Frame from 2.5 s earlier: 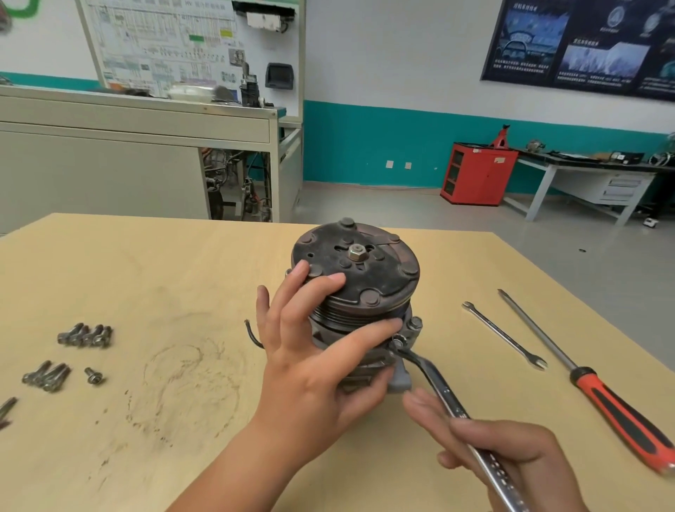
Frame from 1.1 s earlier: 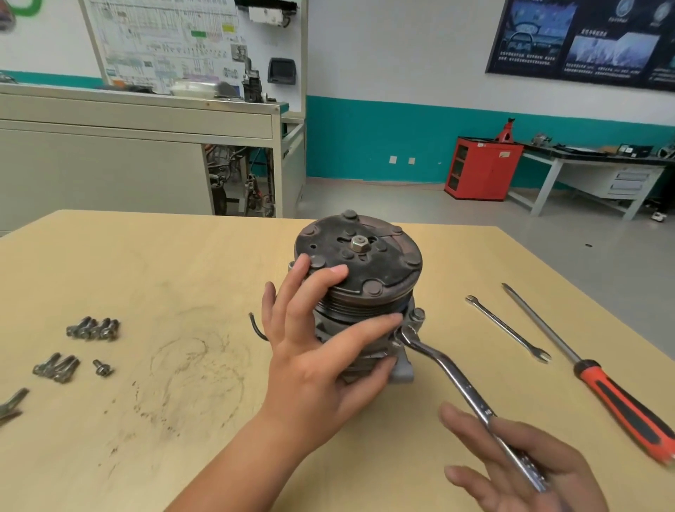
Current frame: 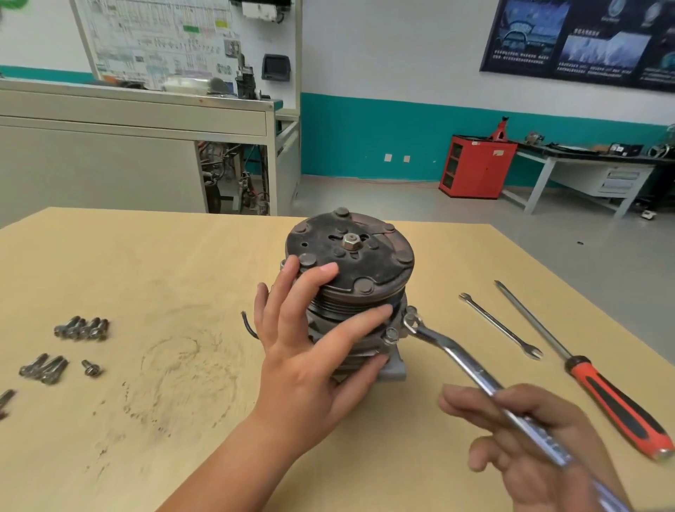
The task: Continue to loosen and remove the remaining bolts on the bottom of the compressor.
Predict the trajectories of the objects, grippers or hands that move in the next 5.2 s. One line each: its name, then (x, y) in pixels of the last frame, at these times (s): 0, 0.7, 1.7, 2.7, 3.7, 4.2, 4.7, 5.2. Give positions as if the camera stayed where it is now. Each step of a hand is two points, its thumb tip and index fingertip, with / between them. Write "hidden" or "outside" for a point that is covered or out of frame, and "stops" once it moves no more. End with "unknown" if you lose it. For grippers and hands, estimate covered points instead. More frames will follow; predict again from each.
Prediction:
large offset ring wrench: (517, 415) (437, 271) (517, 430) (527, 435) (522, 432) (528, 420) (481, 275) (513, 425)
left hand: (384, 337)/(383, 298) (385, 338)/(390, 320) (382, 338)/(389, 309) (381, 338)/(387, 303) (383, 335)/(398, 306) (385, 335)/(394, 313) (385, 336)/(403, 310) (381, 334)/(379, 293)
right hand: (567, 398)/(504, 360) (432, 236)/(406, 257) (572, 490)/(475, 413) (512, 330)/(469, 308) (571, 505)/(495, 421) (564, 452)/(499, 407) (494, 237)/(478, 239) (560, 478)/(488, 408)

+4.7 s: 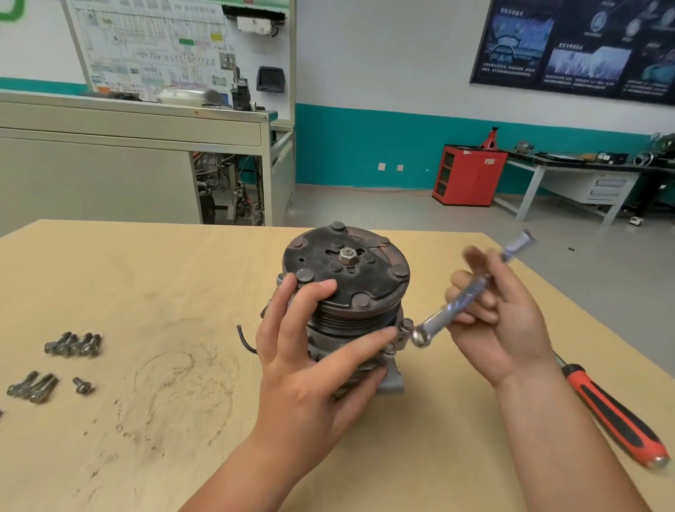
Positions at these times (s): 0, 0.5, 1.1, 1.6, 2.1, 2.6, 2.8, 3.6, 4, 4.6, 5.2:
large offset ring wrench: (476, 287) (511, 442) (500, 440) (446, 294) (543, 353) (495, 413) (468, 448) (542, 366) (469, 441) (507, 296) (499, 439)
left hand: (381, 350)/(400, 324) (378, 348)/(375, 307) (379, 349)/(384, 319) (379, 350)/(394, 335) (378, 351)/(383, 320) (380, 352)/(377, 320) (380, 354)/(385, 325) (380, 351)/(381, 313) (380, 351)/(387, 324) (378, 353)/(382, 315) (378, 352)/(380, 316)
right hand: (487, 250)/(471, 252) (558, 497)/(486, 424) (525, 490)/(454, 422) (446, 280)/(423, 282) (524, 350)/(493, 330) unknown

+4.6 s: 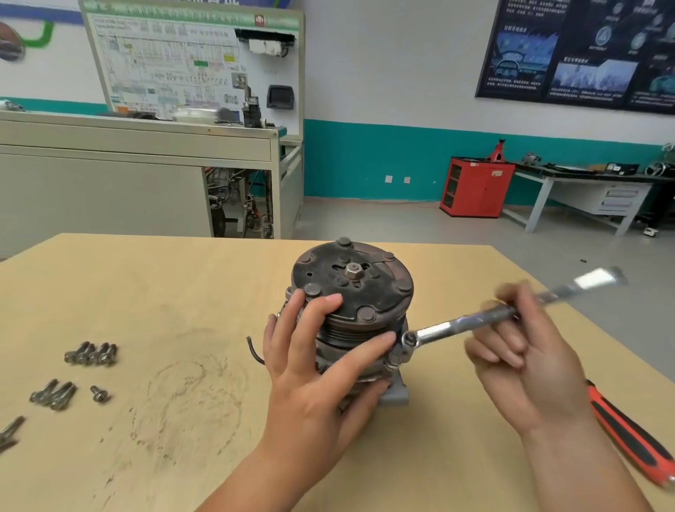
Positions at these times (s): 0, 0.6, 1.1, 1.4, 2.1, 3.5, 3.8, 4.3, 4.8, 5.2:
large offset ring wrench: (508, 310) (496, 448) (528, 343) (456, 293) (484, 447) (487, 457) (487, 317) (562, 367) (488, 442) (502, 434)
left hand: (384, 365)/(387, 328) (384, 364)/(385, 329) (386, 364)/(393, 348) (384, 362)/(392, 333) (386, 363)/(392, 334) (386, 364)/(388, 332) (388, 362)/(397, 346) (388, 364)/(393, 333) (388, 365)/(385, 326) (386, 363)/(395, 333)
right hand: (521, 284)/(502, 295) (546, 502)/(467, 449) (512, 300)/(483, 319) (459, 255)/(448, 272) (439, 444)/(429, 431) (435, 452)/(447, 485) (482, 297)/(466, 302) (595, 329)/(495, 319) outside/(420, 440) (470, 382)/(434, 416)

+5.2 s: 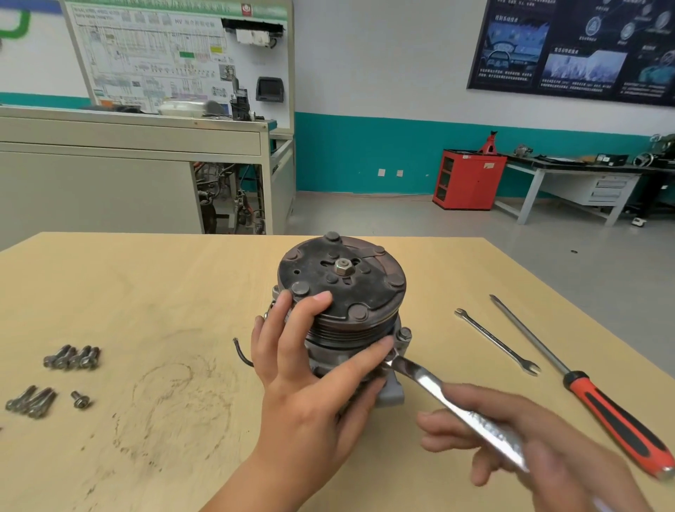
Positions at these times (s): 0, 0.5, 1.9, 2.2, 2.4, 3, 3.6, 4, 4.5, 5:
metal compressor with black pulley: (342, 333) (342, 332) (325, 341) (313, 342) (313, 343) stops
large offset ring wrench: (500, 439) (473, 290) (497, 326) (483, 324) (493, 423) (423, 311) (456, 369) (485, 421) (503, 338) (432, 498)
silver hex flange bolt: (387, 359) (387, 359) hidden (282, 378) (284, 378) (279, 379) (287, 382) stops
left hand: (378, 363)/(387, 331) (380, 363)/(391, 345) (336, 357)/(328, 354) (301, 368)/(276, 370) (301, 384)/(307, 356) (280, 380)/(300, 359) (321, 385)/(304, 368) (317, 383)/(306, 366) (297, 383)/(309, 365) (300, 391)/(315, 363)
right hand: (465, 384)/(427, 420) (465, 258)/(434, 288) (464, 296)/(445, 335) (472, 278)/(457, 327) (513, 427)/(448, 422) (425, 285)/(412, 336) unknown

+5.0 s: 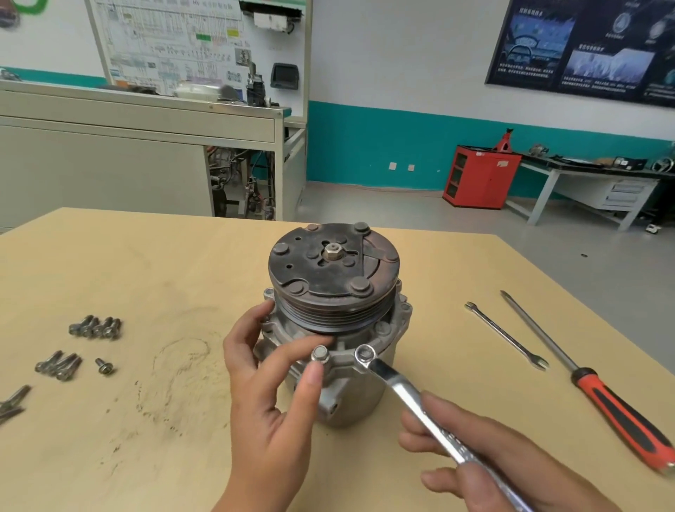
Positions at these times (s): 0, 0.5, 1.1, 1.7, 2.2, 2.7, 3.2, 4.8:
large offset ring wrench: (464, 454) (502, 424) (501, 424) (435, 285) (465, 440) (519, 341) (518, 386) (533, 363)
silver hex flange bolt: (320, 354) (320, 353) (321, 351) (322, 351) (319, 349) (317, 350) (313, 351) (262, 330)
left hand: (323, 364)/(338, 338) (340, 366)/(324, 349) (338, 363)/(328, 347) (343, 367)/(315, 352) (336, 360)/(321, 345) (329, 362)/(328, 346) (329, 362)/(331, 340) (290, 323)/(272, 323)
right hand: (415, 503)/(377, 451) outside/(450, 435) (471, 445)/(416, 408) (437, 271)/(422, 286) (468, 453)/(407, 433) (478, 341)/(437, 350) (518, 391)/(483, 378) (478, 356)/(443, 368)

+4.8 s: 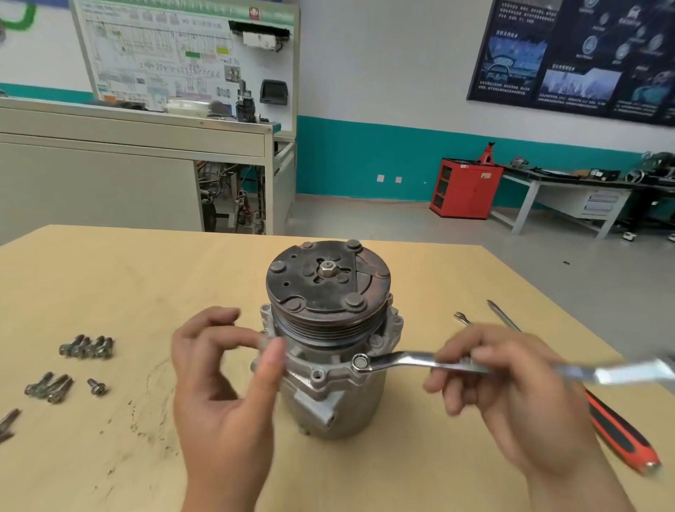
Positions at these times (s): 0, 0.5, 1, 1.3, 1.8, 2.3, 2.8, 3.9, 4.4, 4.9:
metal compressor with black pulley: (329, 338) (329, 338) (329, 338) (329, 338) (338, 336) (360, 335) (352, 332) (362, 306) stops
large offset ring wrench: (515, 369) (498, 350) (515, 388) (511, 377) (454, 354) (434, 318) hidden hidden hidden hidden
silver hex flange bolt: (264, 346) (147, 389) (8, 439) (8, 439) hidden hidden hidden hidden hidden hidden
silver hex flange bolt: (361, 362) (361, 362) (361, 362) (361, 362) (361, 362) (421, 331) (415, 330) (416, 302) stops
right hand: (466, 364)/(434, 377) (483, 321)/(456, 336) (485, 382)/(432, 389) (464, 370)/(435, 387) (441, 354)/(438, 367) (418, 344)/(420, 341) (410, 326)/(402, 314) (406, 308)/(413, 293) (405, 310)/(414, 295) (409, 306)/(409, 298)

